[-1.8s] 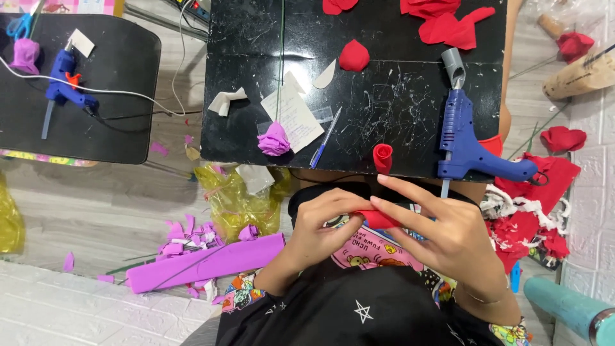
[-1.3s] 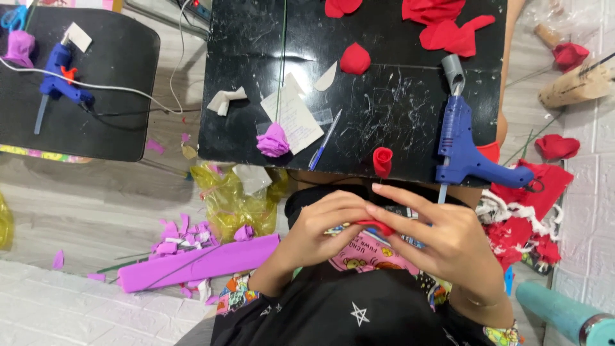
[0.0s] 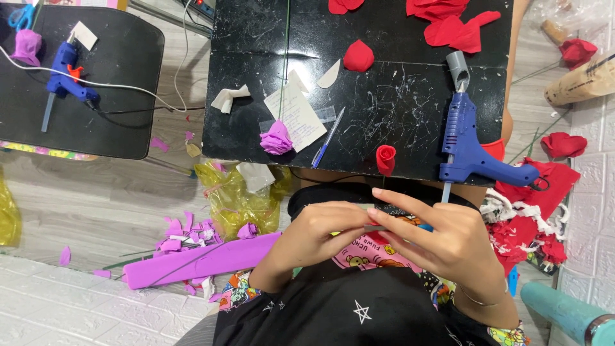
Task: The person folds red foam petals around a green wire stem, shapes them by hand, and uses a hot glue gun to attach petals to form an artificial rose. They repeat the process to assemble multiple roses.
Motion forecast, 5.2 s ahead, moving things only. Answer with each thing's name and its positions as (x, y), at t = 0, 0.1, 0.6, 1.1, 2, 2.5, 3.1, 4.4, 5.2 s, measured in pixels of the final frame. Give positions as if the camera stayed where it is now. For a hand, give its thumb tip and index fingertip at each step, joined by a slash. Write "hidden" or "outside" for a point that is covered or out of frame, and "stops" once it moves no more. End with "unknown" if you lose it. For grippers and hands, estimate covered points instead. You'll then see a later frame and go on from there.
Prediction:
red petal: (374, 225) (373, 226) (381, 235) (382, 233) (388, 225) (374, 197) (398, 228) (393, 219) (483, 214)
blue-handled scissors: (419, 228) (419, 230) (420, 232) (421, 234) (432, 230) (441, 248) (416, 241) (464, 241) (510, 235)
left hand: (368, 231)/(377, 225) (366, 235)/(376, 226) (361, 234)/(376, 230) (361, 227)/(380, 222) (374, 226)/(387, 218) (360, 196)/(368, 185) (374, 224)/(388, 219) (377, 214)/(376, 210) (443, 216)/(436, 198)
right hand: (383, 226)/(372, 212) (382, 233)/(369, 212) (380, 241)/(365, 213) (397, 231)/(379, 223) (401, 229)/(391, 224) (418, 241)/(426, 226) (383, 247)/(395, 202) (428, 251)/(483, 210) (479, 214)/(497, 220)

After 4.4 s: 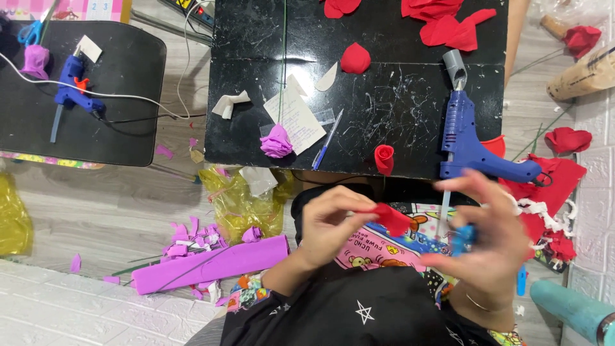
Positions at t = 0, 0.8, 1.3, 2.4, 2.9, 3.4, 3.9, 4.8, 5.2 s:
red petal: (388, 218) (480, 211) (451, 215) (407, 265) (389, 229) (399, 214) (495, 136) (496, 150) (421, 211)
blue-handled scissors: (459, 237) (508, 231) (484, 233) (438, 263) hidden hidden hidden hidden outside
large blue hot glue gun: (467, 144) (467, 144) (467, 144) (467, 144) (467, 144) (467, 144) (469, 115) (467, 125) (458, 137)
left hand: (373, 214)/(372, 209) (444, 215)/(436, 197) (440, 198)/(418, 189) (393, 286)/(412, 238) (383, 234)/(387, 229) (397, 223)/(401, 212) (491, 162)/(508, 151) (490, 176)/(495, 167) (406, 214)/(419, 200)
right hand: (424, 249)/(477, 207) (476, 211)/(494, 216) (450, 218)/(468, 219) (411, 271)/(413, 251) (523, 105)/(521, 101) (506, 107)/(509, 101) (493, 110)/(493, 104) (492, 122)/(498, 112) (603, 116)/(608, 111)

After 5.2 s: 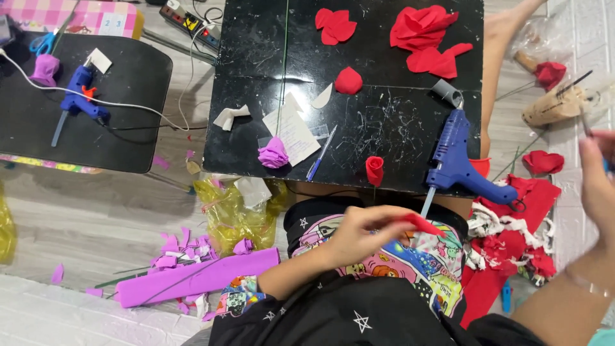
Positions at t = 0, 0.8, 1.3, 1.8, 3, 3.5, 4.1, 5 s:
red petal: (421, 224) (380, 235) (391, 235) (364, 200) (369, 222) (371, 219) (365, 228) (371, 225)
blue-handled scissors: (598, 152) (423, 233) (421, 237) (456, 254) (409, 221) (428, 256) (405, 242) (407, 230)
left hand: (407, 227)/(419, 214) (366, 229)/(377, 225) (368, 229)/(379, 224) (349, 203)/(355, 196) (357, 218)/(367, 211) (356, 214)/(357, 210) (355, 221)/(358, 214) (363, 224)/(366, 220)
right hand: (577, 145)/(581, 140) (389, 238)/(373, 222) (393, 238)/(380, 228) (435, 247)/(445, 230) (402, 234)/(392, 227) (407, 257)/(410, 243) (384, 237)/(372, 203) (388, 231)/(376, 223)

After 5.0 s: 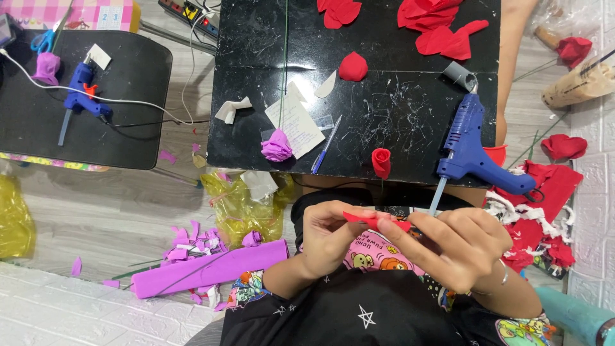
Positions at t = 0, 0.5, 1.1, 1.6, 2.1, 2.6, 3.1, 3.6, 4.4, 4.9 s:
red petal: (377, 222) (368, 209) (379, 218) (374, 211) (384, 230) (375, 209) (384, 221) (366, 218) (376, 227) (366, 215)
blue-handled scissors: (415, 229) (416, 246) (433, 230) (415, 235) (433, 231) (419, 244) (432, 223) (429, 238) (436, 240) (432, 243)
left hand: (368, 220)/(372, 216) (361, 209)/(372, 199) (371, 222)/(379, 217) (363, 212)/(376, 202) (377, 228)/(385, 221) (363, 211)/(373, 201) (367, 218)/(379, 215) (365, 221)/(365, 211) (378, 222)/(374, 219) (368, 213)/(366, 207)
right hand: (394, 230)/(382, 221) (392, 245)/(400, 206) (408, 221)/(395, 216) (415, 240)/(411, 221) (397, 228)/(383, 219) (412, 244)/(411, 215) (400, 217)/(384, 207) (396, 242)/(397, 193) (405, 236)/(386, 209) (438, 230)/(442, 229)

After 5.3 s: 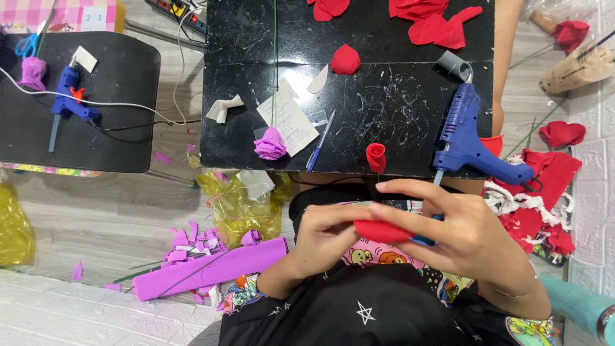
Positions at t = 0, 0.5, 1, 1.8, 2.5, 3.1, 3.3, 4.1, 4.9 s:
red petal: (381, 231) (384, 222) (368, 235) (387, 237) (359, 220) (352, 203) (355, 213) (377, 228) (374, 212)
blue-handled scissors: (421, 238) (404, 227) (401, 245) (404, 239) (417, 218) (408, 233) (411, 232) (432, 220) (430, 215)
left hand: (363, 219)/(375, 211) (366, 222)/(381, 215) (364, 227)/(367, 222) (355, 230)/(374, 228) (355, 213)/(352, 207) (350, 205)/(346, 195) (353, 212)/(352, 206) (369, 220)/(372, 216) (371, 211)/(376, 202)
right hand: (393, 237)/(376, 207) (395, 225)/(381, 218) (377, 250)/(367, 215) (388, 237)/(377, 225) (391, 221)/(370, 209) (379, 232)/(385, 189) (383, 218)/(371, 207) (403, 227)/(378, 214) (421, 207)/(427, 209)

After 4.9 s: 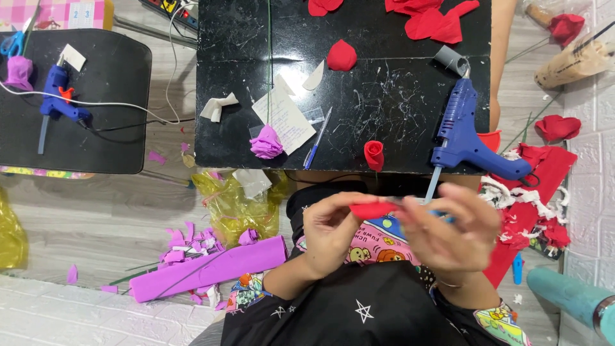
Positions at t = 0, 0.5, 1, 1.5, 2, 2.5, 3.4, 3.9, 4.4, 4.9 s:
red petal: (372, 209) (382, 227) (357, 202) (366, 227) (339, 183) (356, 208) (364, 241) (368, 215) (311, 183) (368, 214)
blue-handled scissors: (429, 210) (421, 219) (466, 228) (420, 221) (463, 234) (424, 216) (409, 226) (412, 222) (387, 103) (397, 116)
left hand: (369, 207)/(373, 198) (362, 222)/(373, 216) (336, 202)/(351, 194) (356, 215)/(358, 211) (332, 190)/(332, 178) (357, 209)/(357, 200) (358, 242)/(363, 193) (368, 228)/(359, 212) (313, 199)/(299, 183) (360, 225)/(352, 213)
right hand: (419, 202)/(425, 204) (383, 234)/(365, 217) (433, 232)/(458, 230) (386, 228)/(371, 208) (425, 241)/(435, 223) (389, 218)/(373, 205) (375, 241)/(373, 228) (374, 232)/(391, 220) (393, 119)/(391, 105) (390, 244)/(389, 203)

